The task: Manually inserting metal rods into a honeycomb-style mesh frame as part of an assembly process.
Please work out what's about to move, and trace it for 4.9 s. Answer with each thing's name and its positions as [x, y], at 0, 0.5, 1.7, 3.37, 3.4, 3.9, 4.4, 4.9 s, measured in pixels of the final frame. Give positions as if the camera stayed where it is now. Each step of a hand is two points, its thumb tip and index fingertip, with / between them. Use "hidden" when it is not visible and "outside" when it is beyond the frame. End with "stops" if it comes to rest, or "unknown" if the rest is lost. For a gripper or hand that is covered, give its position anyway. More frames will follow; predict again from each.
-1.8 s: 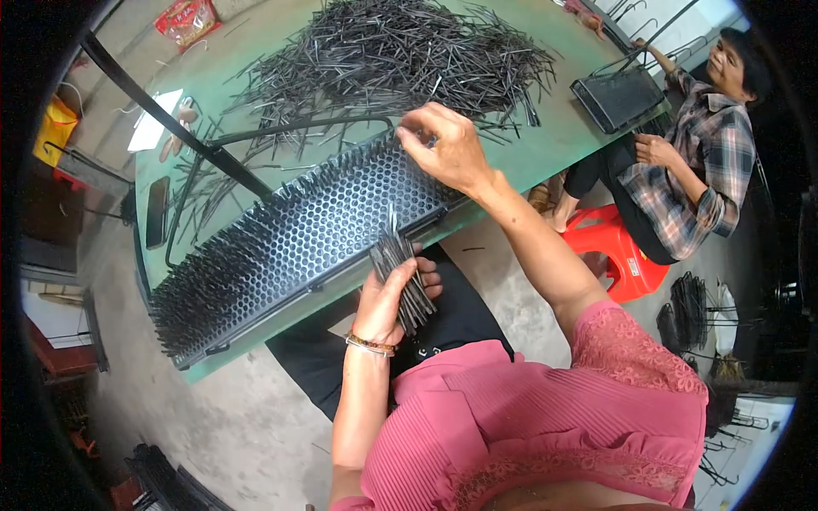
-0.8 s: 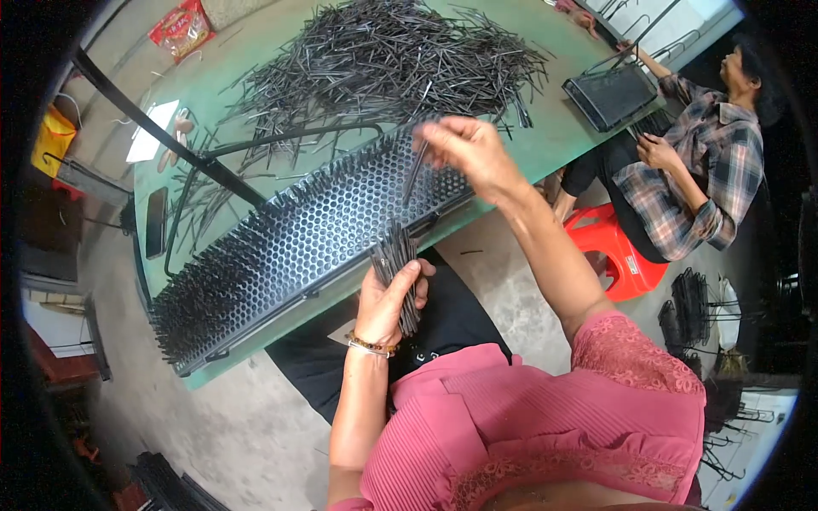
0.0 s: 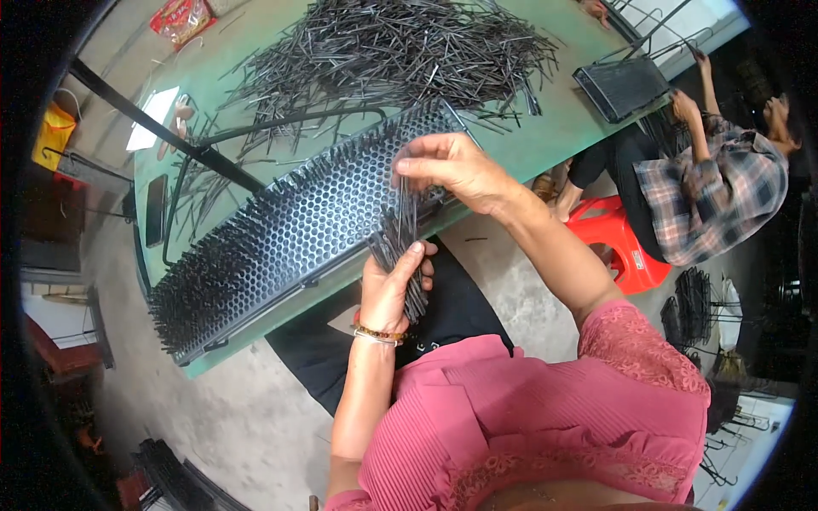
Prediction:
bundle of thin black rods: [401, 264] [401, 269] [403, 267] [400, 269] [401, 269] [403, 266] [404, 252] [415, 250]
small bunch of thin black rods: [405, 199] [420, 115] hidden hidden hidden hidden hidden hidden
right hand: [403, 166]/[395, 167] [421, 86]/[416, 80] [394, 116]/[391, 106] [407, 109]/[408, 103] [408, 109]/[408, 103] [412, 115]/[413, 107] [404, 201]/[404, 200] [426, 85]/[428, 67]

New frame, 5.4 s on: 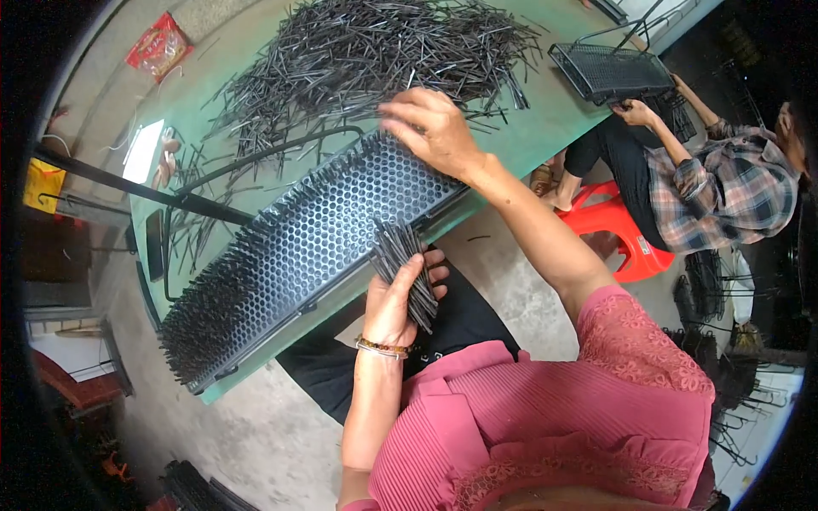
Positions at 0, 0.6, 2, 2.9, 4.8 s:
right hand: [388, 124]/[388, 110] [399, 209]/[394, 209] [404, 116]/[402, 104] [405, 210]/[398, 209] [425, 79]/[411, 77]

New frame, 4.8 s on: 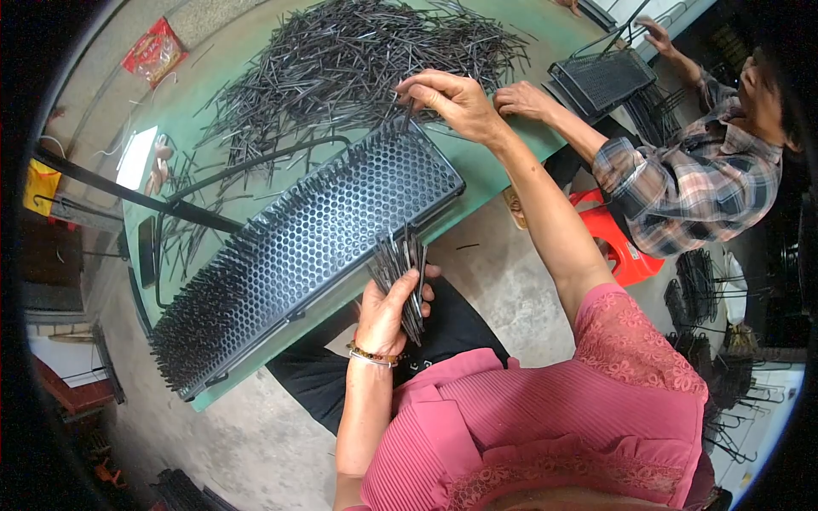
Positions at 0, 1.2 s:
right hand: [413, 90]/[399, 89] [378, 222]/[374, 222]

